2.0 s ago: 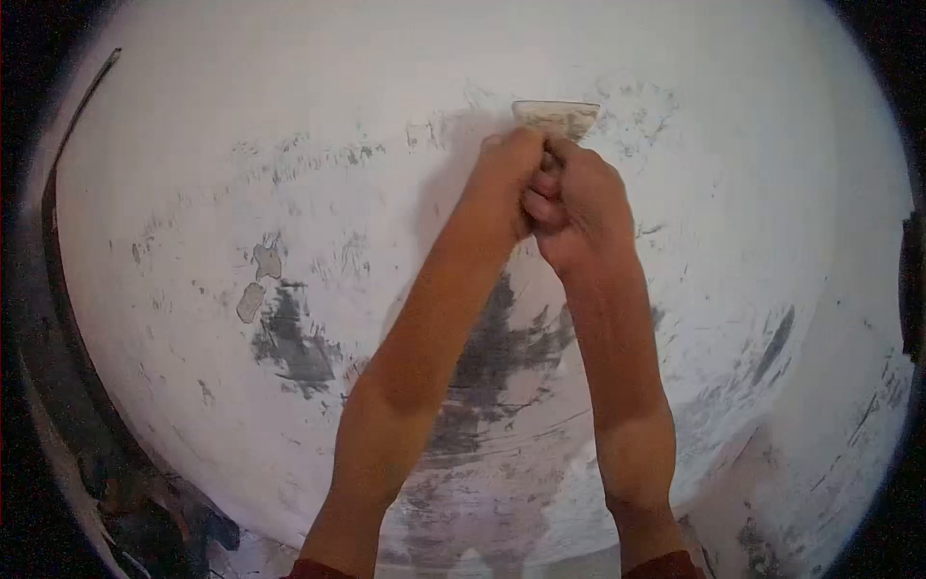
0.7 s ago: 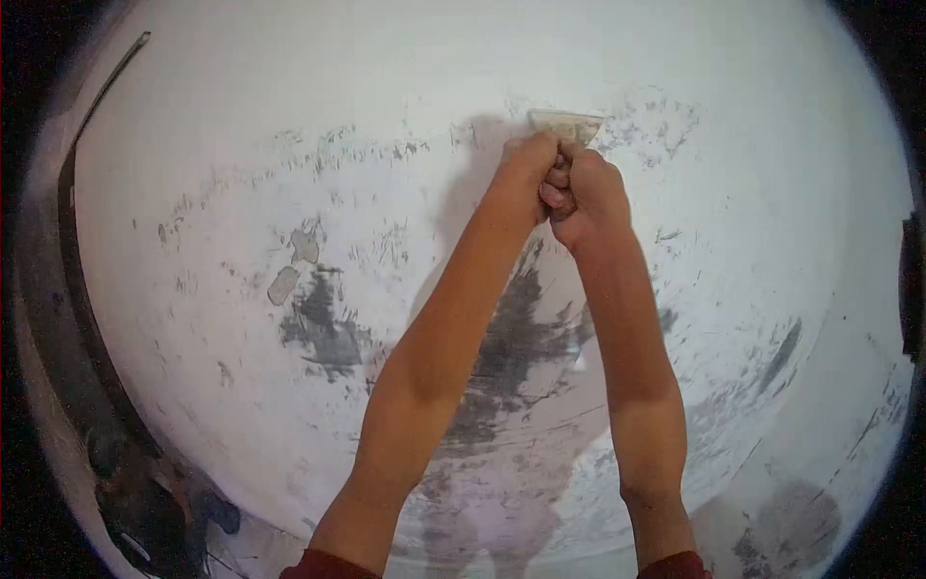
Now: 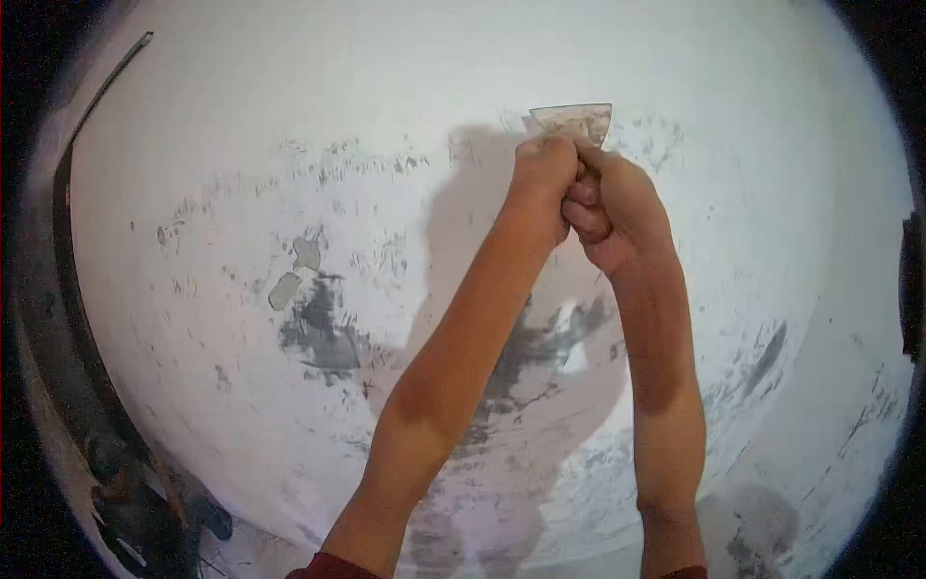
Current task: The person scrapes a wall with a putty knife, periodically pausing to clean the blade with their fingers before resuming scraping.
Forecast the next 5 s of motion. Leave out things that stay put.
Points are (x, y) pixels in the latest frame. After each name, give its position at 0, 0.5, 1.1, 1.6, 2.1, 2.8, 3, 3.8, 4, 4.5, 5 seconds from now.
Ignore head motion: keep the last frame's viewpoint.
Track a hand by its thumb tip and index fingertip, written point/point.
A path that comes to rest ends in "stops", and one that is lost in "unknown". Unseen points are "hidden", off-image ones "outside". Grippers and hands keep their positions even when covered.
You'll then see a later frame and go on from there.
paint-crusted putty knife: (579, 142) (553, 155) (545, 147) (541, 150) (536, 156) (530, 362) (495, 534) (501, 554) (475, 559) outside outside
left hand: (565, 134)/(574, 148) (552, 143)/(555, 158) (539, 140)/(545, 150) (537, 136)/(539, 150) (534, 143)/(532, 158) (514, 356)/(521, 357) (487, 508)/(500, 518) (488, 548)/(497, 553) (472, 559)/(482, 563) outside outside
right hand: (576, 149)/(576, 158) (557, 158)/(547, 159) (546, 148)/(537, 150) (543, 151)/(533, 150) (536, 160)/(528, 157) (520, 390)/(509, 387) (484, 526)/(475, 528) (504, 552)/(496, 559) (480, 559)/(476, 566) outside outside

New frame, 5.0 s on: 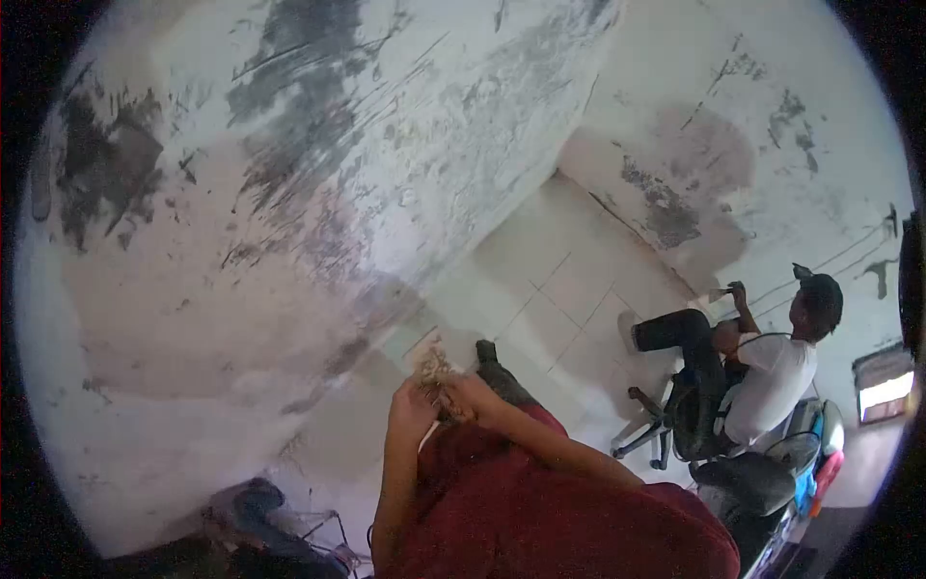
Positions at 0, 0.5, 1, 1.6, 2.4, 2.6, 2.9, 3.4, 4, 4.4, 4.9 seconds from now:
paint-crusted putty knife: (438, 381) (430, 345) (510, 191) (516, 174) outside outside hidden hidden hidden hidden hidden
left hand: (414, 374)/(431, 370) (424, 334)/(441, 330) (502, 192)/(514, 200) (514, 171)/(517, 177) outside outside unknown
right hand: (438, 387)/(433, 390) (440, 334)/(439, 356) (517, 189)/(511, 200) (522, 179)/(514, 186) outside outside unknown

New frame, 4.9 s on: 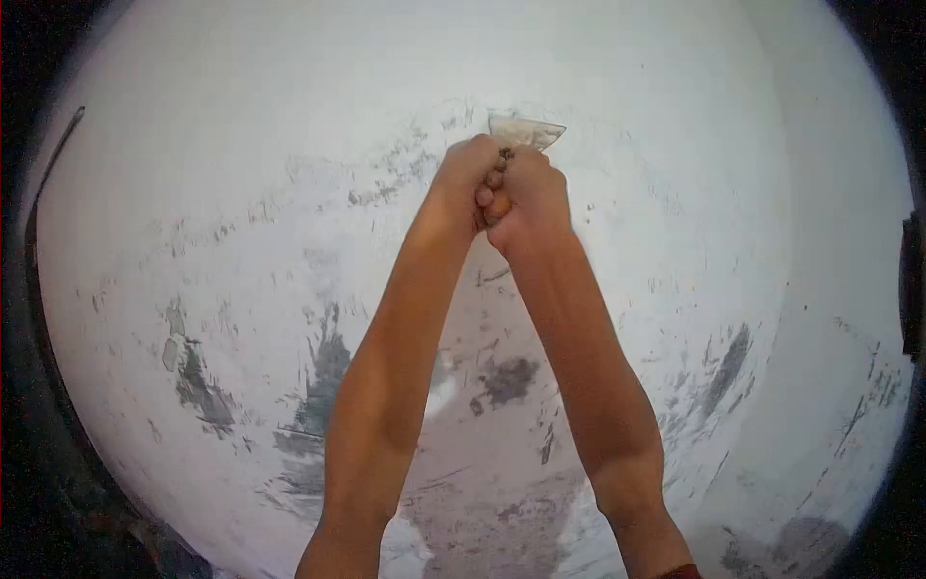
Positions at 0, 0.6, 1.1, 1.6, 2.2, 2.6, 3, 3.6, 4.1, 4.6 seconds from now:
paint-crusted putty knife: (515, 148) (500, 148) (478, 196) outside outside hidden hidden hidden hidden hidden
left hand: (507, 147)/(501, 160) (492, 136)/(483, 155) (464, 199)/(475, 211) outside outside unknown
right hand: (512, 153)/(503, 155) (490, 149)/(482, 151) (480, 211)/(467, 231) unknown

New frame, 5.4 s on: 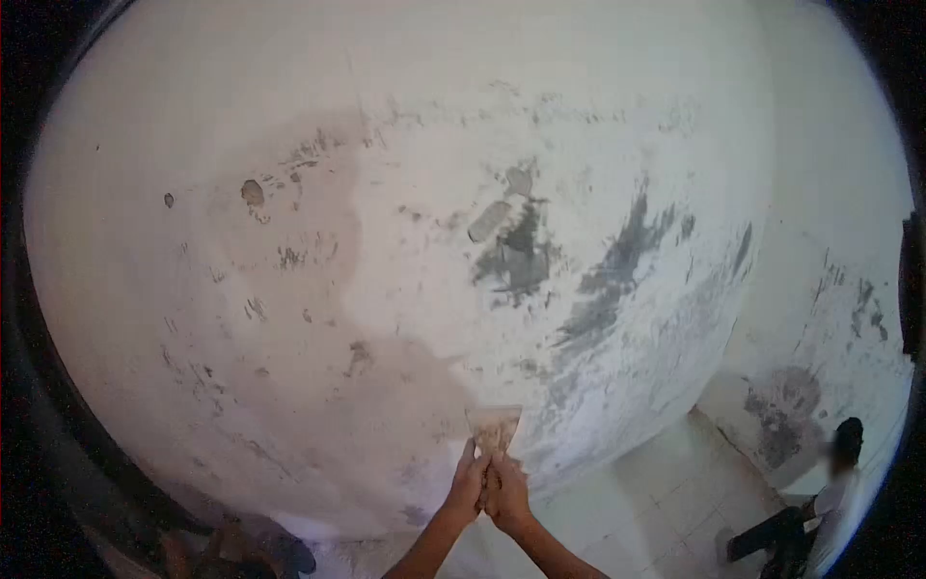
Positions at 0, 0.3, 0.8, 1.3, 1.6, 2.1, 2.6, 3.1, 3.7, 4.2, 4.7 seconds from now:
paint-crusted putty knife: (493, 449) (439, 307) (387, 188) (383, 149) (381, 146) (379, 149) (384, 154) (392, 153) outside (611, 558) (603, 482)
left hand: (486, 450)/(490, 441) (428, 310)/(444, 321) (381, 176)/(386, 197) (379, 141)/(383, 154) (379, 147)/(382, 156) (376, 149)/(381, 160) (385, 148)/(385, 161) (388, 148)/(394, 153) (384, 540)/(385, 539) (530, 540)/(528, 539) (573, 448)/(605, 452)
right hand: (483, 470)/(484, 470) (451, 321)/(424, 323) (391, 190)/(374, 198) (384, 149)/(370, 159) (382, 150)/(371, 158) (380, 155)/(371, 166) (384, 155)/(375, 168) (389, 149)/(377, 159) outside (601, 568)/(599, 560) (594, 487)/(590, 494)

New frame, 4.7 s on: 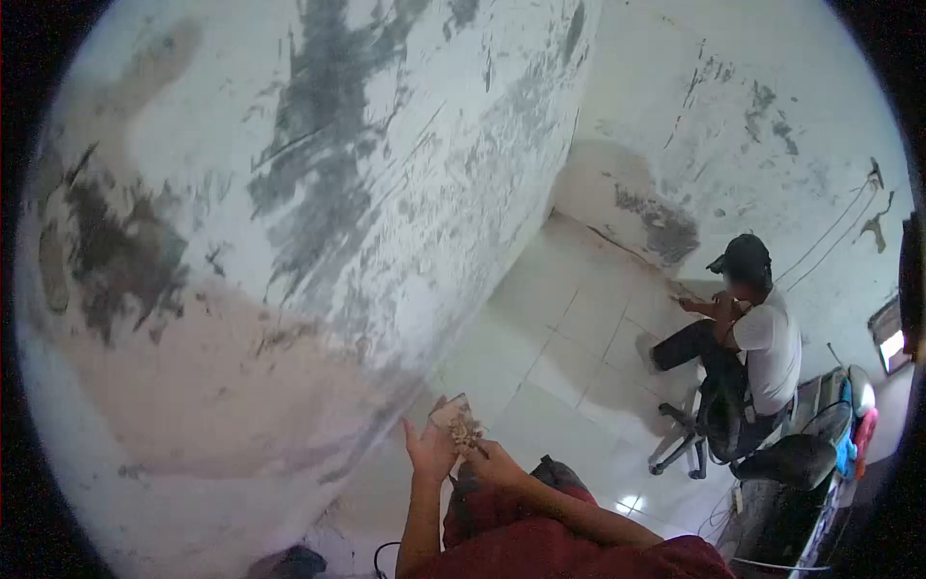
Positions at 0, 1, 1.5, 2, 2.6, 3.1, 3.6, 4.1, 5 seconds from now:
paint-crusted putty knife: (467, 439) (512, 184) outside outside stops
left hand: (402, 416)/(448, 399) (520, 181)/(523, 190) outside outside outside outside outside outside outside
right hand: (459, 448)/(461, 450) (513, 215)/(512, 213) outside outside outside outside outside outside outside

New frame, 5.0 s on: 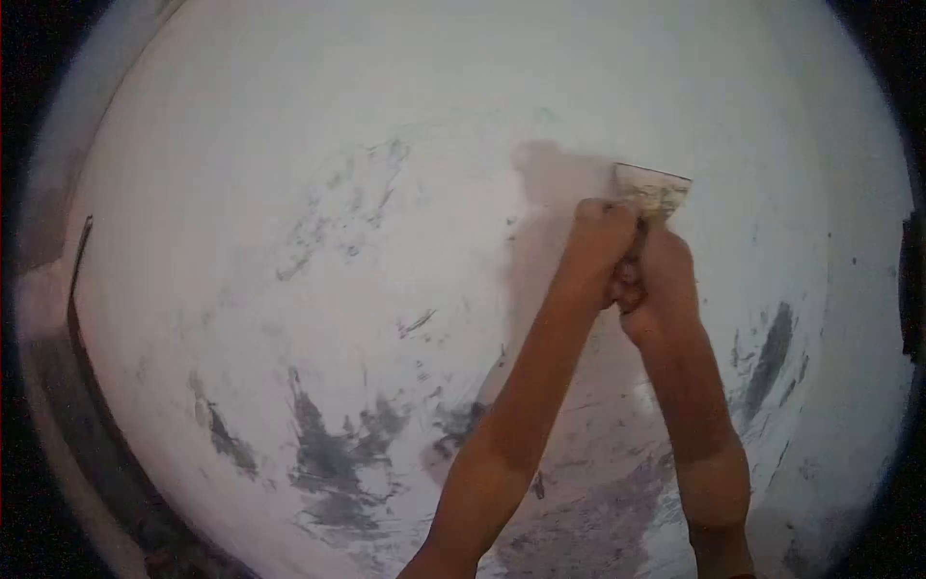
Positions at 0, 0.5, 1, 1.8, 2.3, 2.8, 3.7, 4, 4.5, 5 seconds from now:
paint-crusted putty knife: (645, 216) (645, 211) (647, 206) (648, 189) (546, 478) outside (282, 550) (281, 561) (249, 515) (206, 382)
left hand: (626, 200)/(632, 221) (629, 211)/(637, 225) (636, 199)/(643, 219) (639, 178)/(644, 199) unknown
right hand: (644, 207)/(621, 223) (641, 211)/(620, 221) (641, 203)/(629, 214) (641, 191)/(637, 201) unknown

